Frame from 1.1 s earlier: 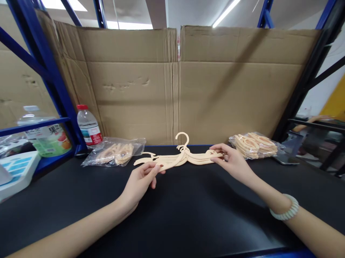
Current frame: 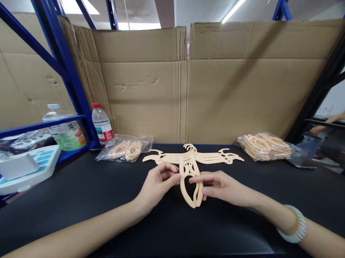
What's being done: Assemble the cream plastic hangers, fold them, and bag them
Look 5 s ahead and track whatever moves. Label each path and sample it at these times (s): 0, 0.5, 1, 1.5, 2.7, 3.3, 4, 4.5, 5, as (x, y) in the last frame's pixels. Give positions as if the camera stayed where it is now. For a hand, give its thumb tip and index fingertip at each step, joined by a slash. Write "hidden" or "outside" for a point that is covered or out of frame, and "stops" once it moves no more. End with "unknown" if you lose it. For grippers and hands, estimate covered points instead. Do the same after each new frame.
cream plastic folding hanger: (191, 185) (191, 181) (191, 186) (188, 189) (187, 186) stops
left hand: (182, 176)/(177, 174) (186, 179)/(185, 173) (183, 190)/(190, 175) (176, 193)/(186, 179) (175, 186)/(184, 174) (173, 183)/(176, 185) (165, 172)/(171, 169) (167, 175)/(173, 167) (169, 178)/(175, 170)
right hand: (199, 193)/(188, 183) (201, 192)/(192, 182) (202, 200)/(191, 185) (203, 200)/(192, 188) (205, 193)/(191, 181) (206, 190)/(191, 186) (222, 161)/(214, 162) (222, 162)/(216, 159) (219, 164)/(220, 166)

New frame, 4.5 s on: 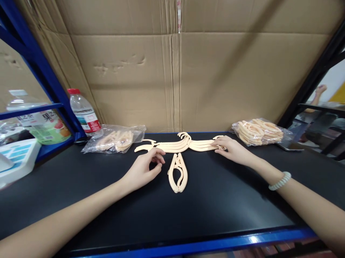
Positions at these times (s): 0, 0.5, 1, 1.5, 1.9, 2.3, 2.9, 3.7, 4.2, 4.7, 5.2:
cream plastic folding hanger: (189, 146) (189, 146) (198, 130) (186, 141) (187, 145) (187, 144) (185, 141) (184, 139) (186, 170) (183, 159) (185, 159)
left hand: (159, 165)/(166, 156) (161, 168)/(167, 159) (161, 163)/(163, 155) (162, 161)/(159, 139) (165, 159)/(166, 149) (167, 158)/(166, 158) (165, 154)/(163, 158) (164, 153)/(162, 157) (174, 159)/(166, 165) (173, 161)/(172, 150) (180, 177)/(180, 147)
right hand: (216, 149)/(210, 146) (212, 151)/(214, 153) (219, 141)/(223, 142) (213, 150)/(217, 151) (214, 149)/(208, 147) (212, 148)/(210, 149) (220, 141)/(215, 141) (212, 143)/(209, 137) (201, 153)/(206, 153) (196, 171)/(184, 159) (194, 171)/(183, 157)

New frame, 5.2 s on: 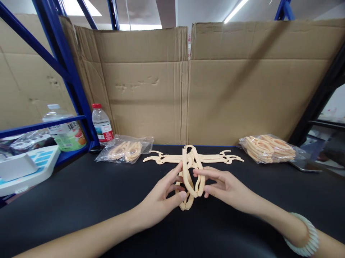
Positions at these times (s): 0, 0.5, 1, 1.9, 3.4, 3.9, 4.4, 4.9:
cream plastic folding hanger: (184, 196) (184, 196) (182, 193) (181, 180) (178, 180) stops
cream plastic folding hanger: (193, 173) (194, 174) (193, 178) (197, 181) (195, 182) stops
left hand: (189, 192)/(188, 161) (186, 186)/(186, 163) (187, 190)/(191, 169) (179, 199)/(191, 189) (180, 197)/(190, 183) (163, 166)/(169, 163) (164, 169)/(169, 171) (168, 172)/(173, 174)
right hand: (203, 188)/(191, 171) (205, 198)/(195, 167) (204, 202)/(191, 182) (203, 193)/(193, 179) (207, 194)/(194, 187) (225, 163)/(219, 160) (224, 163)/(217, 157) (220, 163)/(220, 164)

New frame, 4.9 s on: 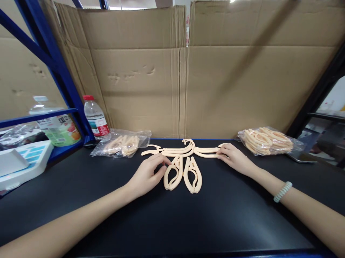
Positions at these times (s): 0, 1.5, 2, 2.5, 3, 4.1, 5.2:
cream plastic folding hanger: (193, 150) (190, 146) (192, 147) (191, 146) (190, 152) (188, 181) (210, 170)
left hand: (165, 166)/(171, 168) (170, 160)/(171, 158) (171, 162)/(172, 161) (171, 161)/(172, 161) (169, 160)/(166, 160) (182, 172)/(178, 166) (180, 176)/(183, 176)
right hand: (218, 156)/(218, 157) (223, 153)/(218, 155) (232, 148)/(222, 148) (230, 149)/(218, 148) (219, 153)/(214, 147) (204, 184)/(188, 173) (211, 164)/(202, 162)

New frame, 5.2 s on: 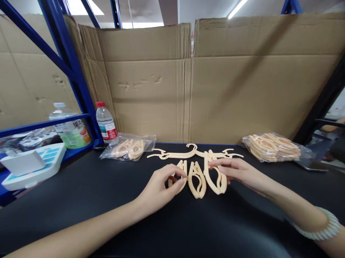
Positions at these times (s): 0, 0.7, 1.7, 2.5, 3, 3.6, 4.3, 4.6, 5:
cream plastic folding hanger: (178, 178) (176, 173) hidden (175, 171) (175, 171) (172, 171) stops
cream plastic folding hanger: (197, 180) (192, 179) hidden (189, 174) stops
cream plastic folding hanger: (215, 174) (211, 179) (207, 175) stops
cream plastic folding hanger: (195, 153) (195, 153) (195, 153) (195, 153) (195, 153) (195, 153) (195, 153) (197, 152) (201, 143)
left hand: (185, 180)/(188, 180) (190, 217)/(201, 186) unknown
right hand: (216, 169)/(206, 167) (214, 200)/(204, 173) (207, 191)/(202, 171) (212, 191)/(204, 172) (211, 188)/(204, 172) (219, 169)/(212, 162) (226, 161)/(218, 157) (223, 161)/(221, 163) (226, 155)/(227, 157)

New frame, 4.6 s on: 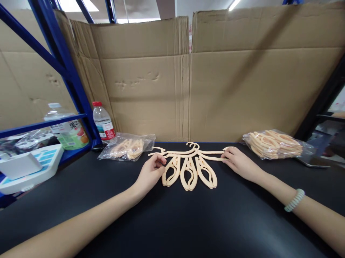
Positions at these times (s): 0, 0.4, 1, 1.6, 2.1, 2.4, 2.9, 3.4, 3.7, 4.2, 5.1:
cream plastic folding hanger: (197, 151) (201, 142) (194, 146) (193, 147) (192, 146) (191, 146) (196, 154) (197, 181) (192, 188) (194, 187) (210, 167)
left hand: (165, 168)/(165, 164) (164, 167)/(164, 162) (172, 167)/(169, 147) (172, 163)/(172, 155) (171, 162)/(171, 156) (171, 162)/(172, 157) (172, 161)/(169, 161) (182, 170)/(175, 176) (185, 171)/(178, 176) (188, 178)/(189, 171) (184, 181)/(189, 173)
right hand: (223, 160)/(221, 161) (227, 154)/(228, 155) (224, 155)/(220, 155) (235, 155)/(222, 152) (230, 153)/(220, 150) (224, 154)/(223, 141) (229, 150)/(224, 145) (213, 168)/(216, 168) (209, 193)/(195, 183) (210, 204)/(192, 180) (220, 170)/(206, 160)

